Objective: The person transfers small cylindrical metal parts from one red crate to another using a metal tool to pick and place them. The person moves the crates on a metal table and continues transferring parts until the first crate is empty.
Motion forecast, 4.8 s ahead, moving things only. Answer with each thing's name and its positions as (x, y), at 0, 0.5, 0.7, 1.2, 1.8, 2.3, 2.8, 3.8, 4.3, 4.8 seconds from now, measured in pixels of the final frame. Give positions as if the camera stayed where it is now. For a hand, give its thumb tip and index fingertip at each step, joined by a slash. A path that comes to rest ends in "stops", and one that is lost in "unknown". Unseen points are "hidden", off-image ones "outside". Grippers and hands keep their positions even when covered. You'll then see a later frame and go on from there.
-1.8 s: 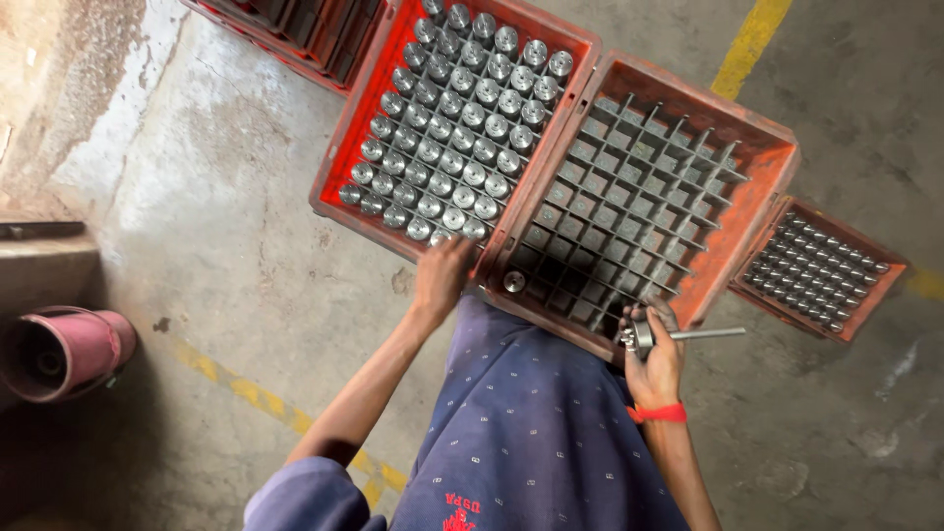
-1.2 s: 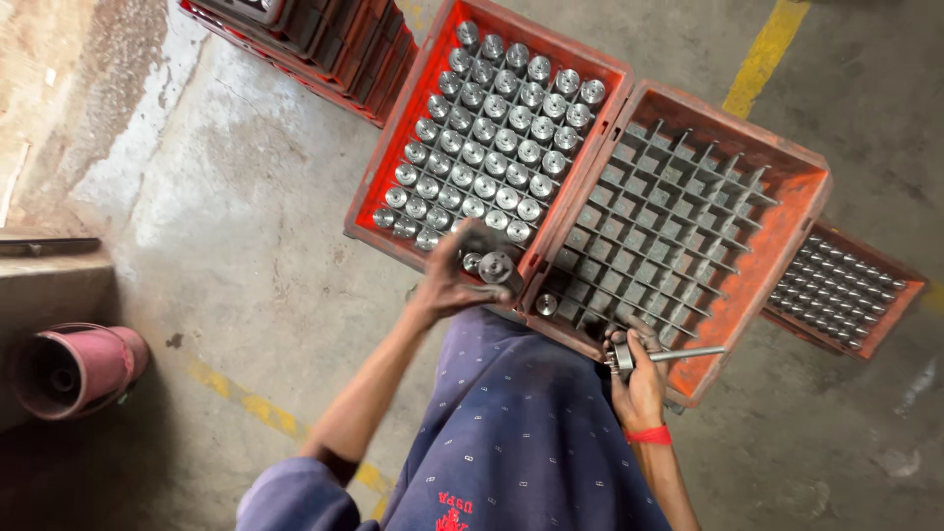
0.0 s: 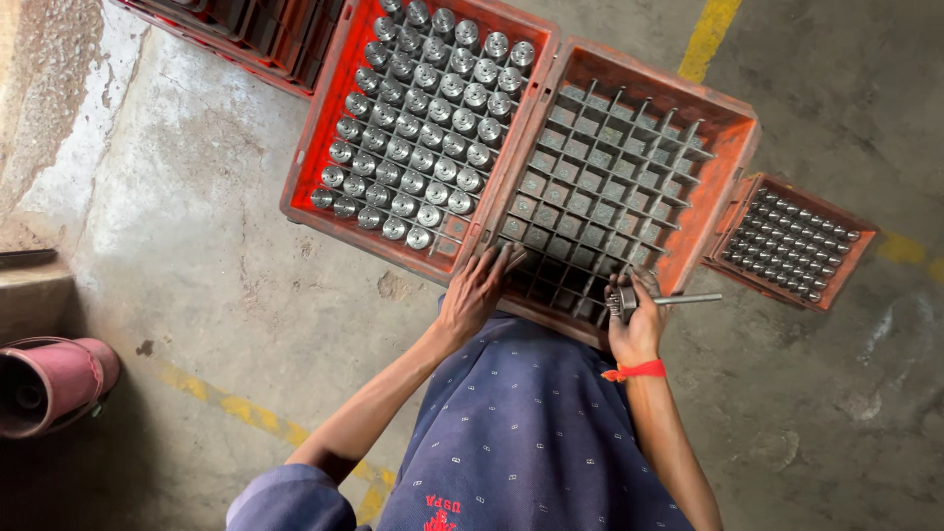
metal gauge tool with rod handle: (628, 301) (596, 311) (585, 306) (576, 298) (588, 306) (616, 310) (587, 301) (606, 326) (635, 319) (605, 320)
cylindrical metal part: (460, 202) (460, 202) (465, 204) (506, 254) (566, 318) (517, 283) stops
cylindrical metal part: (429, 215) (429, 215) (429, 215) (429, 215) (429, 215) (429, 215) (436, 215) (587, 330) (528, 263) (531, 259)
left hand: (502, 284)/(508, 248) (465, 219)/(458, 195) (481, 212)/(467, 187) (515, 262)/(514, 248) (571, 339)/(573, 308) (516, 297)/(530, 285) (443, 221)/(432, 207) (583, 349)/(582, 320) (509, 289)/(530, 260) (429, 246)/(420, 238)
right hand: (634, 279)/(634, 270) (603, 290)/(604, 281) (592, 285)/(593, 275) (583, 276)/(585, 265) (591, 279)/(590, 269) (623, 289)/(624, 280) (594, 279)/(596, 269) (607, 295)/(606, 285) (648, 298)/(651, 287) (615, 298)/(617, 289)

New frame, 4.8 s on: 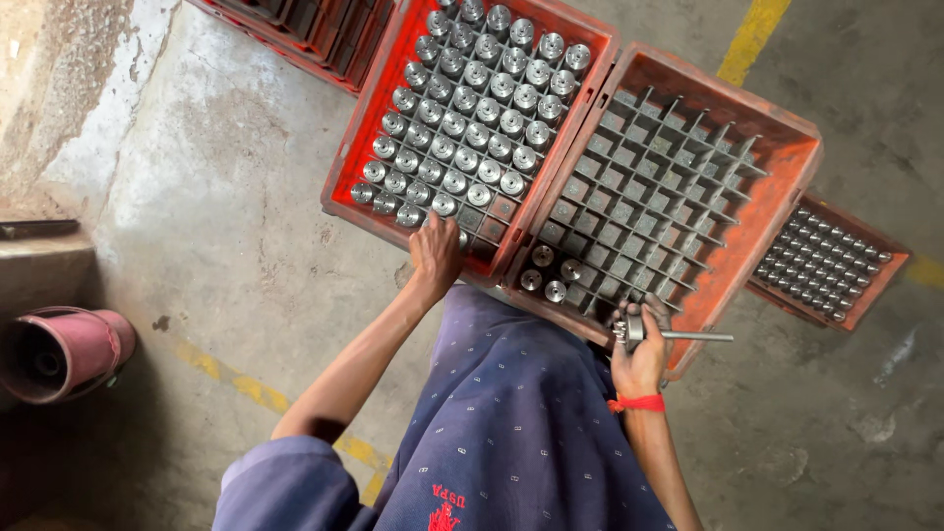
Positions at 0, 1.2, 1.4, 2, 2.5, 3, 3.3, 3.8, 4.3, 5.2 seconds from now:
metal gauge tool with rod handle: (634, 330) (628, 330) (662, 327) (646, 332) (626, 331) (633, 311) (626, 322) (652, 327) (631, 322) (620, 314)
cylindrical metal part: (457, 239) (617, 338) (599, 322) (581, 299) stops
cylindrical metal part: (478, 193) (478, 193) (478, 193) (478, 193) (469, 193) (599, 312) (612, 330) (593, 276) stops
cylindrical metal part: (512, 183) (512, 183) (512, 183) (512, 183) (512, 183) (512, 183) (512, 183) (512, 183) (512, 183) (596, 320)
left hand: (459, 243)/(450, 234) (611, 360)/(610, 325) (590, 339)/(594, 302) (485, 218)/(486, 198) (489, 208)/(474, 184) (600, 329)/(599, 305) (615, 350)/(615, 318) (557, 296)/(583, 278) (514, 189)/(506, 159) (599, 341)/(596, 313)
right hand: (647, 309)/(649, 300) (637, 303)/(637, 293) (673, 304)/(673, 294) (658, 309)/(660, 300) (635, 306)/(635, 296) (644, 286)/(647, 277) (634, 297)/(633, 288) (666, 307)/(667, 298) (641, 302)/(642, 294) (631, 287)/(632, 279)

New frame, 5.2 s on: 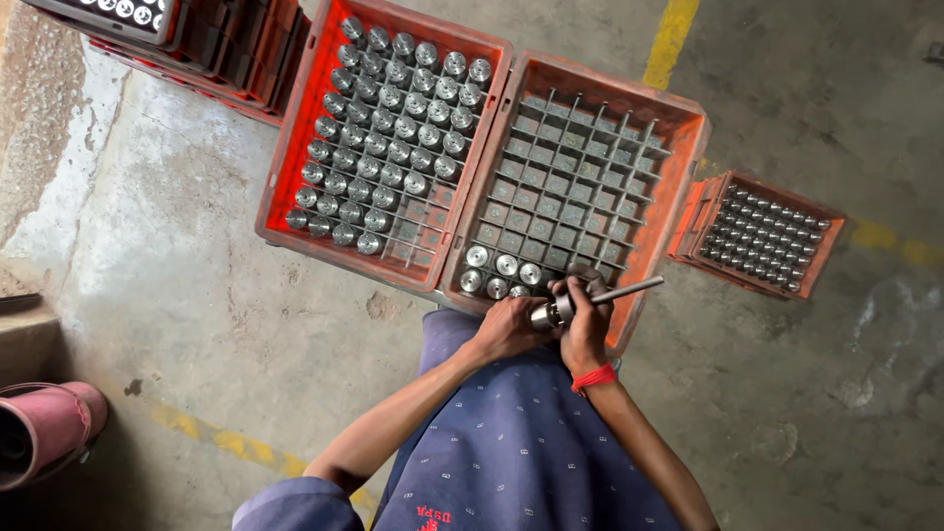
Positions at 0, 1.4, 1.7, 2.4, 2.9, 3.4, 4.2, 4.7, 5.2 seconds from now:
metal gauge tool with rod handle: (566, 307) (577, 310) (571, 311) (609, 330) (654, 346) (631, 342) (576, 311) (591, 316) (609, 329)
cylindrical metal part: (415, 183) (418, 185) (427, 215) (601, 341) (565, 310) stops
cylindrical metal part: (444, 167) (444, 167) (444, 167) (444, 167) (444, 167) (444, 167) (437, 156) (446, 190) (436, 166)
left hand: (552, 337)/(547, 310) (436, 194)/(419, 168) (463, 234)/(463, 217) (602, 363)/(595, 328) (559, 315)/(558, 310) (441, 201)/(431, 175) (439, 171)/(433, 160) (460, 185)/(438, 158) (456, 179)/(435, 150)
right hand: (573, 279)/(572, 272) (583, 290)/(583, 281) (578, 291)/(578, 283) (613, 302)/(612, 292) (661, 323)/(663, 313) (635, 320)/(635, 310) (579, 288)/(579, 278) (594, 293)/(591, 284) (610, 303)/(607, 293)

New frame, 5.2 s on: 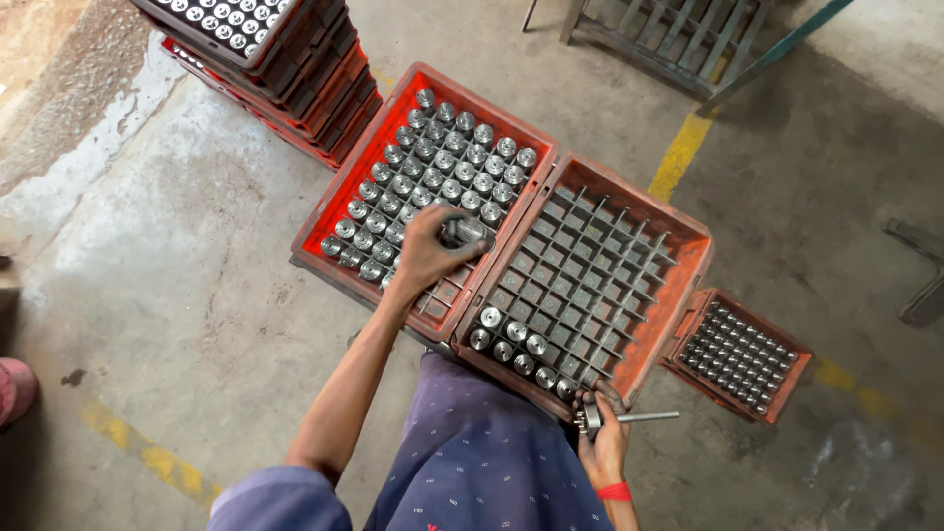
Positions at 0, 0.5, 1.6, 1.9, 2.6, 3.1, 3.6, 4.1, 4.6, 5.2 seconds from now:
metal gauge tool with rod handle: (593, 419) (593, 385) (625, 443) (600, 421) (563, 390) (575, 405) (607, 418) (582, 406) (555, 390) (572, 403)
cylindrical metal part: (469, 233) (560, 386) (589, 408) stops
cylindrical metal part: (458, 222) (458, 222) (458, 222) (458, 222) (518, 356) (561, 408) (555, 363) stops
cylindrical metal part: (401, 265) (401, 265) (401, 265) (401, 265) (401, 265) (401, 265) (401, 265) (401, 265) (415, 261) (554, 405)
left hand: (485, 248)/(471, 219) (556, 398)/(554, 376) (463, 288)/(466, 276) (466, 232)/(457, 202) (525, 371)/(525, 352) (565, 431)/(564, 402) (519, 377)/(537, 363) (408, 283)/(397, 253) (448, 281)/(435, 278) (560, 429)/(559, 400)
right hand: (598, 393)/(596, 382) (602, 362)/(603, 353) (635, 423)/(637, 412) (608, 400)/(611, 390) (574, 366)/(575, 359) (585, 378)/(585, 369) (619, 400)/(620, 390) (589, 384)/(590, 376) (562, 368)/(563, 359) (581, 373)/(580, 365)

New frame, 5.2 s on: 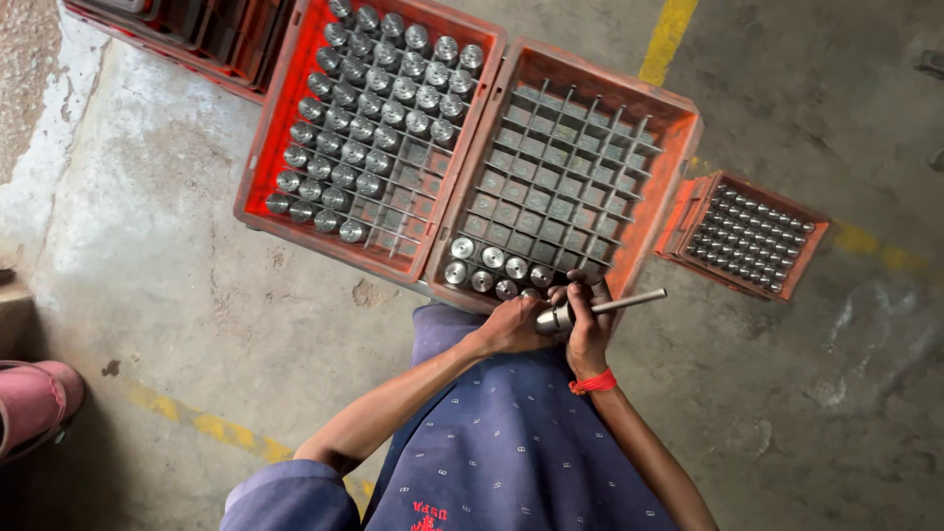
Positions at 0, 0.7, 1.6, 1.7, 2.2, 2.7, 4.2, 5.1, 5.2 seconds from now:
metal gauge tool with rod handle: (566, 316) (620, 326) (558, 312) (550, 305) (575, 321) (645, 323) (548, 291) (599, 303) (591, 308)
cylindrical metal part: (549, 320) (563, 282) stops
cylindrical metal part: (352, 230) (352, 230) (367, 207) (431, 228) (554, 325) (583, 295) hidden hidden hidden
cylindrical metal part: (344, 176) (344, 176) (344, 176) (344, 176) (344, 176) (344, 176) (504, 290) (469, 234) (475, 222)
left hand: (559, 342)/(556, 314) (496, 300)/(508, 283) (389, 231)/(389, 206) (450, 244)/(447, 232) (566, 346)/(564, 315) (560, 321)/(585, 298) (515, 308)/(512, 290) (468, 258)/(481, 228) (457, 257)/(474, 232)
right hand: (572, 285)/(571, 276) (631, 305)/(633, 295) (562, 289)/(560, 282) (554, 281)/(553, 273) (582, 291)/(581, 283) (654, 303)/(658, 293) (553, 269)/(554, 260) (608, 282)/(610, 272) (601, 287)/(603, 277)

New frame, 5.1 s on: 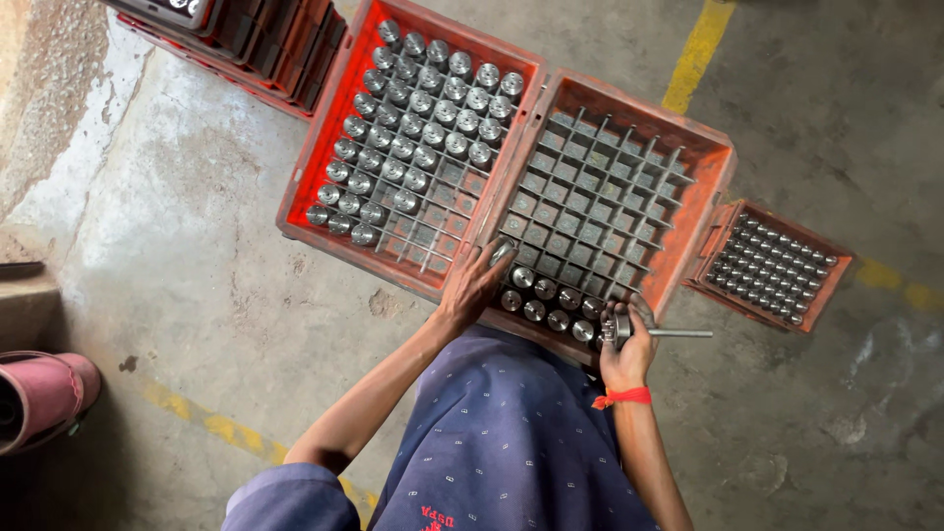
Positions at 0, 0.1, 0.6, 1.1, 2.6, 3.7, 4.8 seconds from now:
metal gauge tool with rod handle: (622, 329) (613, 334) (585, 323) (568, 322) (590, 321) (576, 326) (591, 318)
cylindrical metal part: (404, 201) (404, 201) (410, 204) (493, 268) (531, 252) stops
cylindrical metal part: (372, 214) (372, 214) (372, 214) (372, 214) (372, 214) (559, 330) (564, 262)
left hand: (495, 278)/(511, 249) (484, 276)/(502, 252) (428, 212)/(409, 187) (500, 285)/(501, 268) (388, 227)/(372, 199) (569, 353)/(567, 328) (368, 234)/(361, 222)
right hand: (632, 309)/(634, 299) (625, 313)/(627, 303) (593, 303)/(594, 293) (576, 299)/(575, 291) (597, 303)/(598, 293) (584, 298)/(583, 289) (599, 296)/(601, 288)

